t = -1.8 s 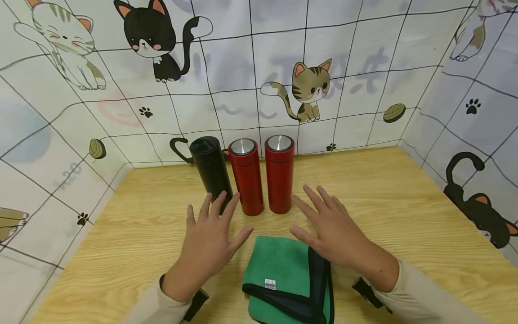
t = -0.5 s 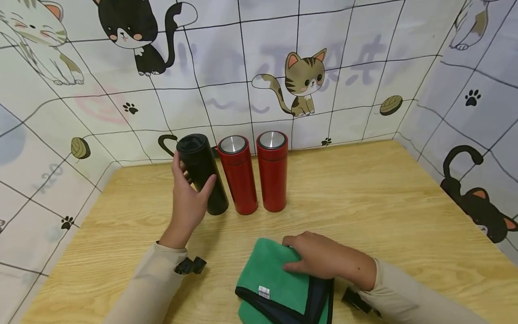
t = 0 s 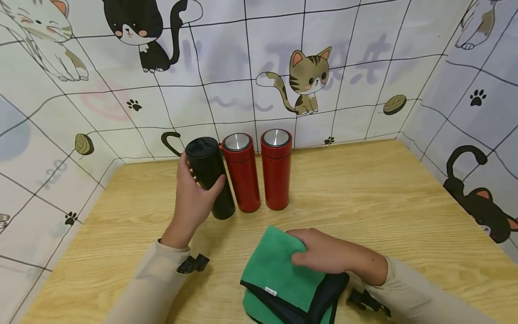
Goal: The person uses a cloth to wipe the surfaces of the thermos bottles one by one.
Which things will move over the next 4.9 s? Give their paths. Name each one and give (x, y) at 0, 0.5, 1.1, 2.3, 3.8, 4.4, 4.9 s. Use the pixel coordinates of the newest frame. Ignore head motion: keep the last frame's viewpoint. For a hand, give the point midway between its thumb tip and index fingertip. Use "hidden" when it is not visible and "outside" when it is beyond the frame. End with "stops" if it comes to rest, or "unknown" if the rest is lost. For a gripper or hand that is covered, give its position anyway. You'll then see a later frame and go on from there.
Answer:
black thermos bottle: (212, 176) (213, 183) (231, 203) (274, 218) stops
green cloth with black trim: (290, 275) (291, 266) (299, 239) (306, 221) stops
left hand: (210, 161) (214, 171) (238, 183) (282, 198) stops
right hand: (291, 257) (295, 237) (301, 207) stops

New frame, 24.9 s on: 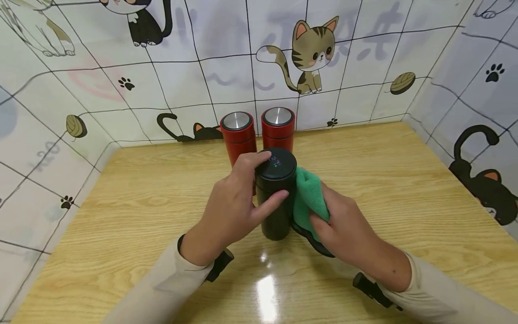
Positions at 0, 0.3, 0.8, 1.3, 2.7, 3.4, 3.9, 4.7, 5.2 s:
black thermos bottle: (276, 194) (275, 195) (274, 195) (274, 194) (270, 190) (247, 197) (242, 205) (239, 208) (233, 208)
green cloth with black trim: (309, 208) (309, 205) (309, 205) (309, 204) (307, 204) (312, 201) (310, 194) (307, 197) (302, 197)
left hand: (282, 174) (287, 174) (282, 173) (284, 172) (282, 177) (279, 187) (279, 189) (279, 193) (272, 189)

